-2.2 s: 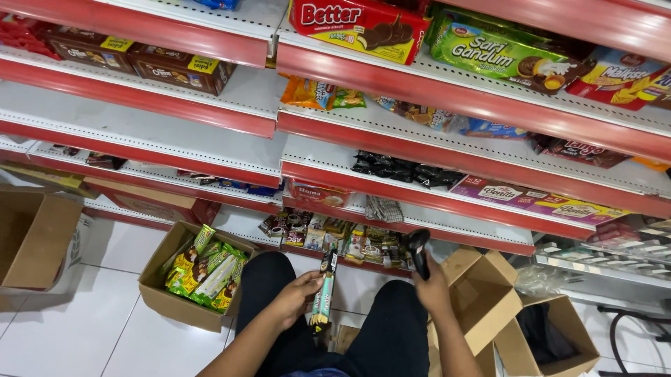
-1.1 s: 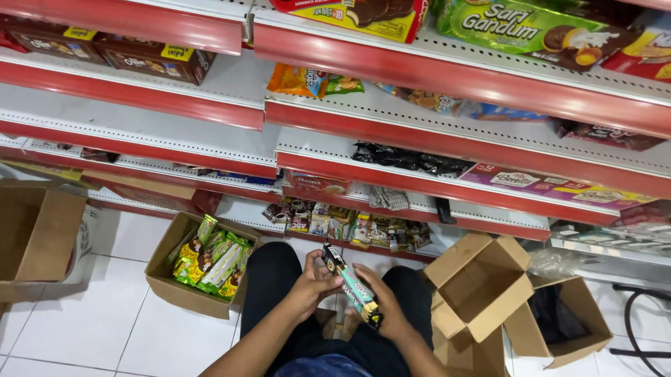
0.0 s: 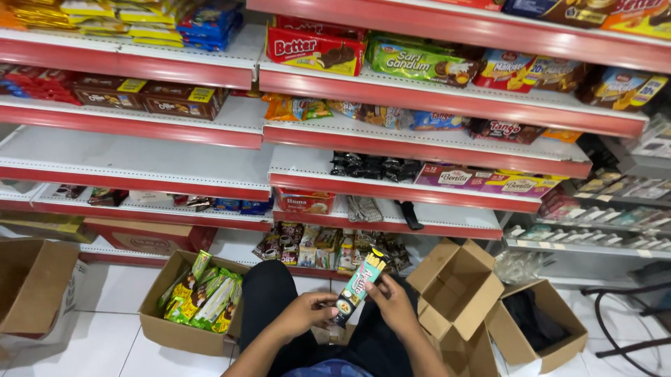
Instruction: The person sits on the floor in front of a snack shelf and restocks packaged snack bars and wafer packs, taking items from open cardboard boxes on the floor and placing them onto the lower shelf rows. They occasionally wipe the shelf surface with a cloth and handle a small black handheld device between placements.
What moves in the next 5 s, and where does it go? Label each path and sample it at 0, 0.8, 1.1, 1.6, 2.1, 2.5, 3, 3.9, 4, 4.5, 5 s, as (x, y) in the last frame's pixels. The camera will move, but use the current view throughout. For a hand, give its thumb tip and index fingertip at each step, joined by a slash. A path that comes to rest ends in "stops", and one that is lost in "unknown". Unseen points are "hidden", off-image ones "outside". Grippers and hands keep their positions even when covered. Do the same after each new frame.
teal and black wafer pack: (359, 286) (316, 166) (321, 164) (320, 168) (329, 169) stops
small empty cardboard box: (456, 287) (456, 287) (456, 287) (456, 287) (456, 287) (456, 287) (456, 287) (454, 275) (457, 274) (447, 275) (447, 275)
left hand: (338, 313)/(342, 302) (314, 166)/(309, 165) (319, 163)/(314, 161) (328, 168)/(322, 166) (327, 176)/(330, 163) (320, 187)/(316, 175) (257, 287)/(254, 283) (275, 304)/(269, 291) (272, 306)/(265, 292) (242, 323)/(246, 307) (247, 320)/(250, 312)
right hand: (367, 284)/(365, 280) (380, 305)/(396, 288) (378, 305)/(392, 288) (378, 312)/(392, 295) (381, 306)/(395, 289) (381, 304)/(394, 287) (377, 304)/(389, 288) (422, 303)/(436, 294) (419, 303)/(430, 296) (379, 325)/(377, 319) (374, 335)/(373, 328)

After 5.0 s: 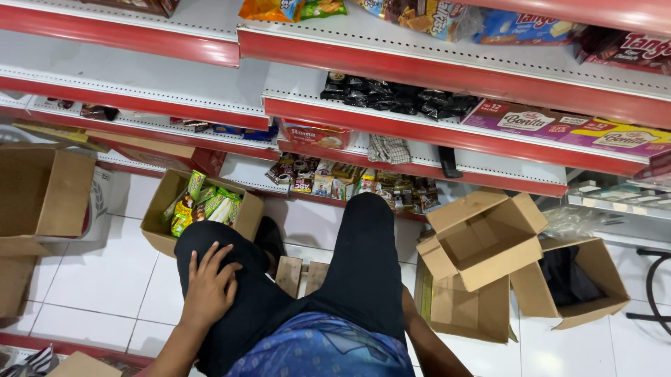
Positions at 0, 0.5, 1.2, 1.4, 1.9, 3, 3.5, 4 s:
small wooden stool: (302, 279) (302, 279) (315, 287) (300, 277) (271, 257) stops
left hand: (234, 276)/(239, 267) (251, 281)/(252, 270) (301, 302)/(293, 269) unknown
right hand: (382, 289)/(382, 279) (387, 284)/(388, 281) (354, 232)/(373, 209) (347, 227)/(367, 210) (320, 217)/(345, 208) (309, 258)/(315, 253) (297, 269)/(309, 260) (294, 257)/(308, 247)

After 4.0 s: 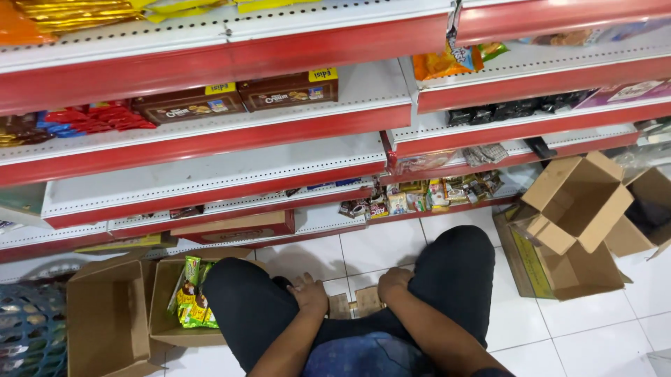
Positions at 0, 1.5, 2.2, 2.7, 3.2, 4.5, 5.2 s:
grey checked cloth: (485, 155) (485, 155) (485, 155) (485, 155) (485, 155) (470, 193) (330, 261)
green and yellow snack pack: hidden hidden (220, 289) (203, 294) hidden (291, 280) (351, 301)
left hand: (322, 291)/(317, 280) (259, 302)/(252, 307) (239, 294)/(240, 293) (220, 286)/(215, 276) (211, 290)/(212, 287) (277, 259)/(279, 253) (323, 259)/(349, 254)
right hand: (382, 297)/(389, 281) (392, 263)/(414, 233) (396, 264)/(417, 232) (392, 266)/(414, 235) (399, 271)/(422, 241) (481, 200)/(475, 197) (357, 269)/(342, 241)

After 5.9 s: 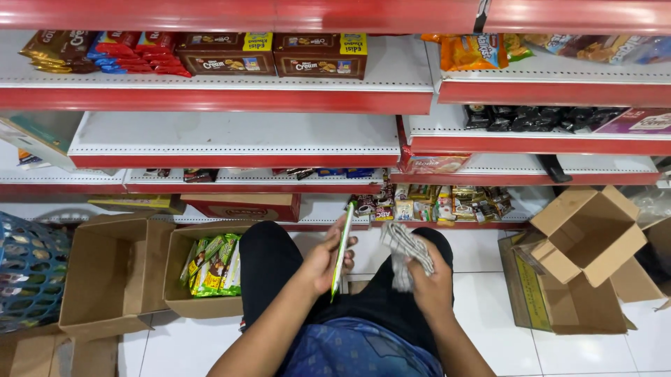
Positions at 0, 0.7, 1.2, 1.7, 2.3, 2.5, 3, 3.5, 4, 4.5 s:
grey checked cloth: (405, 251) (355, 279) (363, 141) (387, 123) (236, 136) (294, 149) (226, 147) (103, 146) (195, 135) (286, 124)
green and yellow snack pack: (342, 249) (318, 243) (328, 264) (318, 253) (314, 254) (313, 254) (314, 254) (309, 219) (307, 249) (309, 246)
left hand: (335, 231)/(342, 219) (318, 227)/(331, 218) (320, 246)/(332, 240) (311, 238)/(322, 227) (311, 239)/(323, 227) (309, 239)/(322, 227) (309, 237)/(323, 225) (309, 233)/(324, 224) (301, 231)/(316, 225) (305, 231)/(316, 220)
right hand: (405, 265)/(403, 245) (361, 278)/(351, 262) (354, 153)/(361, 133) (355, 113)/(363, 101) (239, 155)/(229, 135) (298, 173)/(283, 154) (241, 162)/(208, 157) (111, 162)/(92, 148) (178, 126)/(184, 119) (287, 135)/(287, 121)

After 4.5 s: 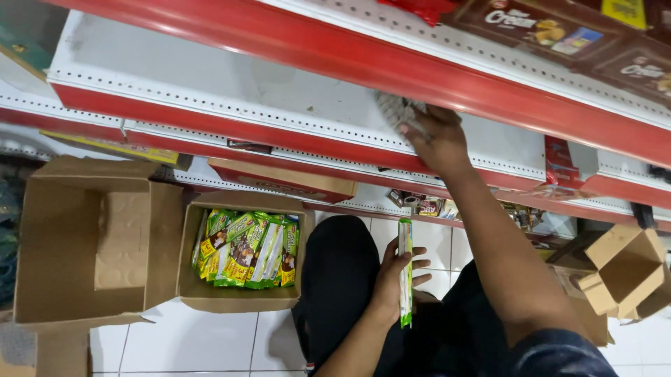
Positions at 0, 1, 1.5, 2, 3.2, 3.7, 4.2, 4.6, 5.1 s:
black handheld barcode scanner: (644, 216) (644, 216) (644, 216) (620, 216) outside (559, 366) (633, 256) (637, 249) outside
grey checked cloth: (404, 111) (616, 158) (637, 181) stops
green and yellow snack pack: (405, 272) (427, 282) (431, 286) (421, 296) (477, 288) (476, 286) (462, 291) (450, 280) (470, 282)
left hand: (408, 256)/(408, 237) (437, 269)/(422, 247) (441, 279)/(429, 271) (428, 291)/(414, 280) (476, 327)/(477, 276) (478, 310)/(476, 273) (467, 304)/(451, 266) (456, 295)/(444, 272) (471, 309)/(456, 269)
right hand: (405, 129)/(411, 109) (600, 150)/(625, 132) (602, 215)/(613, 210) (597, 211)/(606, 204) outside/(556, 363) outside/(550, 350) (602, 277)/(638, 255) (618, 285)/(656, 251) outside

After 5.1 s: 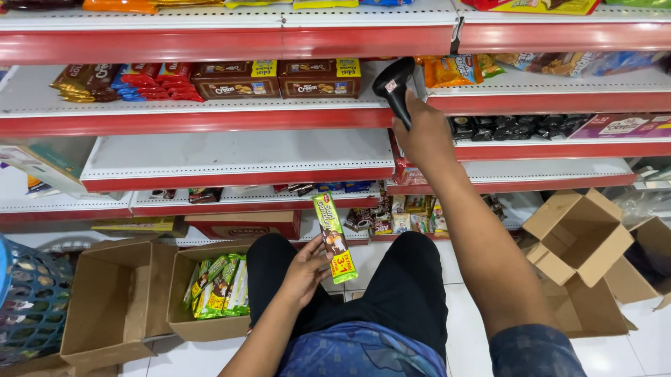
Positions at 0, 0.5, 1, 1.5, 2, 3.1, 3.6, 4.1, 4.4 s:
black handheld barcode scanner: (396, 89) (380, 78) (395, 90) stops
green and yellow snack pack: (334, 238) (338, 234) (352, 208) (372, 161) (378, 151) (386, 152) (386, 150) (374, 150) (374, 150)
left hand: (330, 254)/(329, 233) (333, 251)/(328, 227) (348, 229)/(349, 206) (368, 171)/(372, 149) (378, 161)/(378, 144) (384, 159)/(380, 137) (384, 159)/(379, 135) (274, 257)/(274, 246) (248, 304)/(247, 288)
right hand: (397, 121)/(409, 91) (368, 104)/(395, 72) (363, 231)/(360, 222) (400, 243)/(407, 233) (394, 255)/(402, 244) (393, 256)/(400, 245) (395, 254)/(402, 244) (385, 264)/(392, 250) (347, 272)/(358, 255)

